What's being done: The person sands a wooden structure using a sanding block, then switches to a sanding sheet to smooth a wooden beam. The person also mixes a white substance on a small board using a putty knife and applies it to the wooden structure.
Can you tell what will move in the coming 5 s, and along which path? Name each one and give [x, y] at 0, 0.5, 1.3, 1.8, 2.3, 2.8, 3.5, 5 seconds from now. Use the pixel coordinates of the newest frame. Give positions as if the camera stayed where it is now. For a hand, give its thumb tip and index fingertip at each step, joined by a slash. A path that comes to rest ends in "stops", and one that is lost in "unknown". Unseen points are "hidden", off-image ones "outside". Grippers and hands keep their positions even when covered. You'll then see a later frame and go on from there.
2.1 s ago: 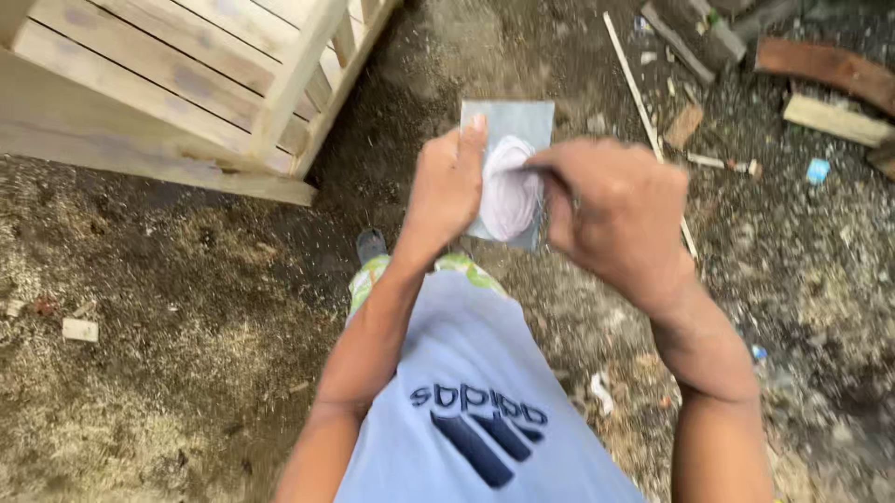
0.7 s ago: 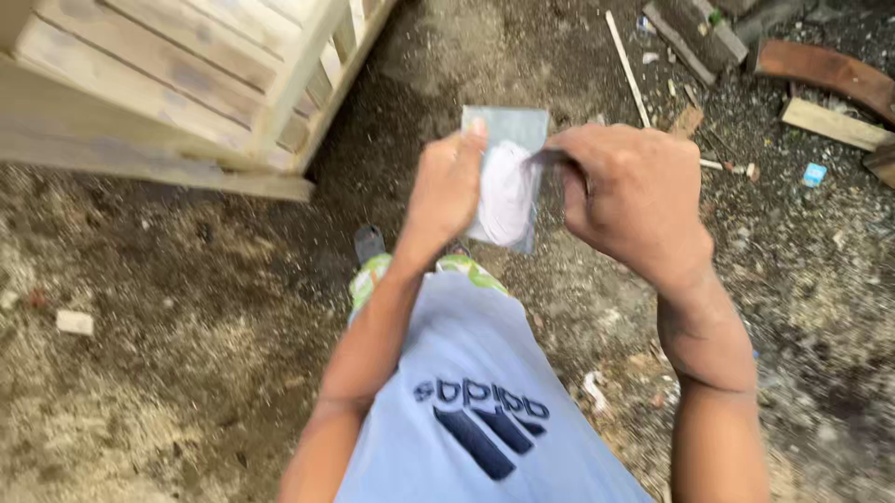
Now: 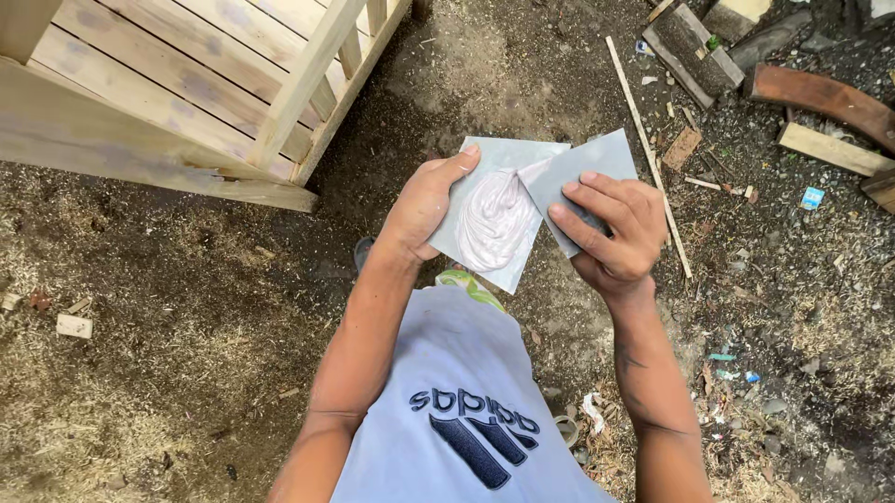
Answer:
larger metal putty mixing plate: [495, 210] [486, 188] [483, 243] [458, 222] [429, 233] [416, 238] [404, 177] [398, 209]
smaller metal putty scraper: [585, 182] [583, 228] [541, 227] [521, 187] [468, 221] [453, 242] [466, 219] [444, 244]
left hand: [475, 153]/[503, 167] [463, 144]/[497, 148] [459, 185]/[488, 199] [439, 177]/[451, 201] [425, 178]/[415, 205] [416, 199]/[411, 216] [353, 161]/[389, 155] [404, 192]/[386, 208]
right hand: [556, 215]/[551, 211] [571, 251]/[570, 251] [534, 215]/[543, 189] [517, 186]/[522, 167] [470, 213]/[470, 198] [452, 231]/[451, 216] [475, 241]/[476, 239] [443, 224]/[439, 216]

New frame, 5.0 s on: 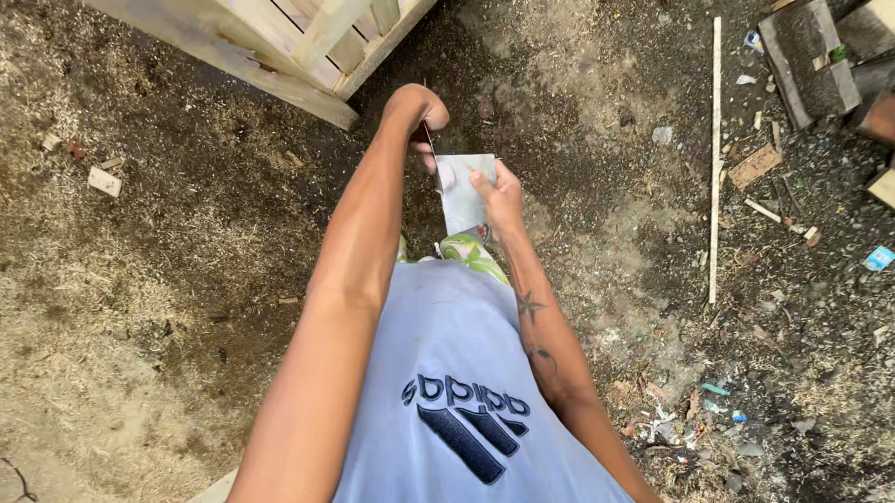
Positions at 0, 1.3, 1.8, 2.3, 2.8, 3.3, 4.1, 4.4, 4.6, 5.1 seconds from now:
larger metal putty mixing plate: [429, 142] [399, 127] [303, 125] [233, 147] [153, 192] [230, 158] [253, 138] [262, 142] [266, 142] [219, 160]
smaller metal putty scraper: [466, 191] [457, 172] [408, 187] [292, 197] [316, 93] [268, 69] [304, 152] [300, 162] [307, 166] [307, 76]
left hand: [439, 126]/[417, 138] [342, 99]/[390, 99] [221, 107]/[278, 92] [168, 158]/[224, 141] [96, 207]/[111, 174] [200, 171]/[206, 150] [224, 156]/[232, 138] [242, 156]/[263, 149] [245, 155]/[265, 147] [191, 177]/[193, 153]
right hand: [471, 170]/[469, 160] [476, 203]/[443, 179] [419, 203]/[398, 200] [319, 223]/[277, 216] [321, 96]/[327, 78] [268, 89]/[268, 66] [310, 162]/[302, 155] [309, 176]/[296, 172] [317, 179]/[300, 173] [313, 90]/[314, 79]

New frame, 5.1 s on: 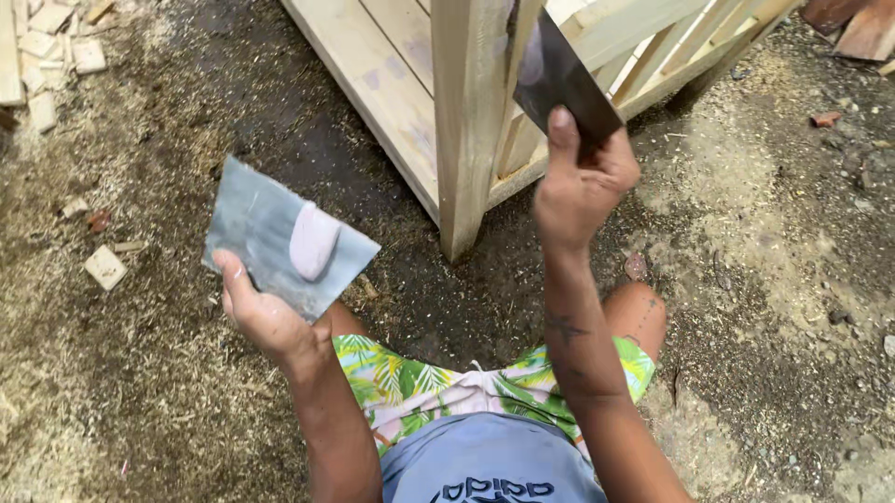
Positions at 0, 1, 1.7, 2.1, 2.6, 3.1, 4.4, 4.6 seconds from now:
larger metal putty mixing plate: [284, 240] [332, 278] [335, 280] [338, 286] [341, 289] [340, 290] [334, 288] [343, 286]
smaller metal putty scraper: [562, 87] [555, 123] [514, 191] [562, 67] [513, 26] [499, 108] outside [473, 9]
left hand: [214, 257]/[241, 216] [281, 283]/[301, 259] [288, 285]/[308, 258] [288, 292]/[308, 265] [292, 293]/[310, 272] [294, 295]/[312, 274] [288, 293]/[306, 268] [300, 291]/[318, 268]
right hand: [563, 116]/[567, 99] [538, 145]/[557, 121] [500, 173]/[516, 140] [568, 80]/[573, 50] [521, 23]/outside [478, 128]/[478, 114] [469, 12]/outside [478, 74]/outside

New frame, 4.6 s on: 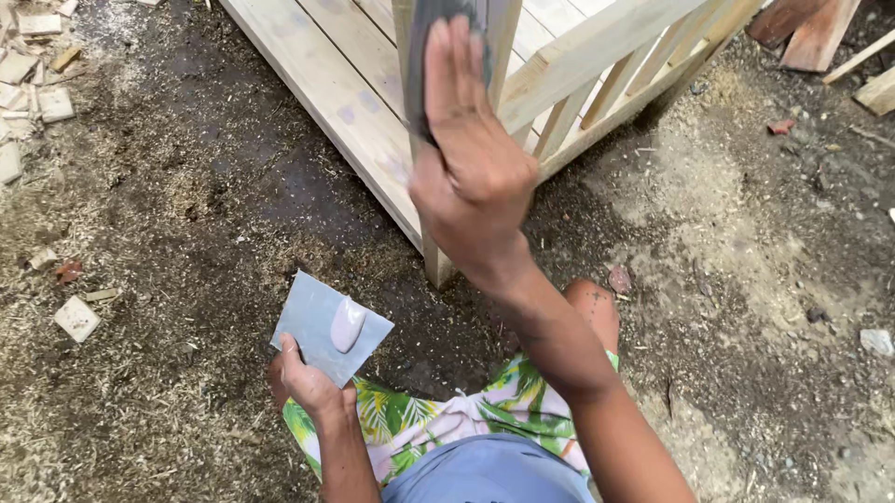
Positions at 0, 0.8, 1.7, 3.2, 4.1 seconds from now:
larger metal putty mixing plate: [327, 328] [330, 342] [335, 340] [362, 327] [358, 321]
smaller metal putty scraper: [441, 63] outside [547, 33] hidden [470, 234]
left hand: [282, 337]/[300, 312] [283, 356]/[289, 336] [289, 354]/[298, 333] [318, 343]/[331, 326] [311, 334]/[327, 310]
right hand: [450, 122]/[440, 48] outside [536, 70]/[500, 72] unknown

